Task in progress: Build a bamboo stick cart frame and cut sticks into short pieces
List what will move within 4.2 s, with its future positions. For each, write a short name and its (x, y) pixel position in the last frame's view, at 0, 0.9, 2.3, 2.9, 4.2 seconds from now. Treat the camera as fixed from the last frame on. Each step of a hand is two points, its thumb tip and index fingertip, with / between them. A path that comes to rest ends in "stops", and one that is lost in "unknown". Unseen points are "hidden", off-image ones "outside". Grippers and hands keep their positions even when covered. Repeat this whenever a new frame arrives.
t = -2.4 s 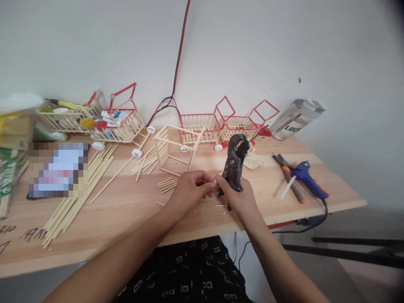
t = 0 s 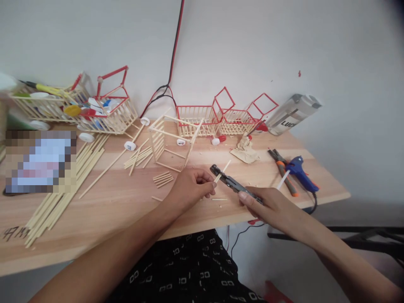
black cutting pliers: (234, 184) (227, 183) (244, 166) (253, 132) (247, 135)
short bamboo stick: (219, 176) (213, 177) (215, 182) (169, 177) hidden
left hand: (216, 186)/(216, 186) (211, 185)/(212, 186) (213, 189)/(214, 189) (163, 183)/(163, 187) (172, 155)/(173, 155)
right hand: (238, 196)/(249, 209) (230, 190)/(240, 204) (247, 169)/(251, 190) (264, 131)/(237, 142) (257, 135)/(232, 146)

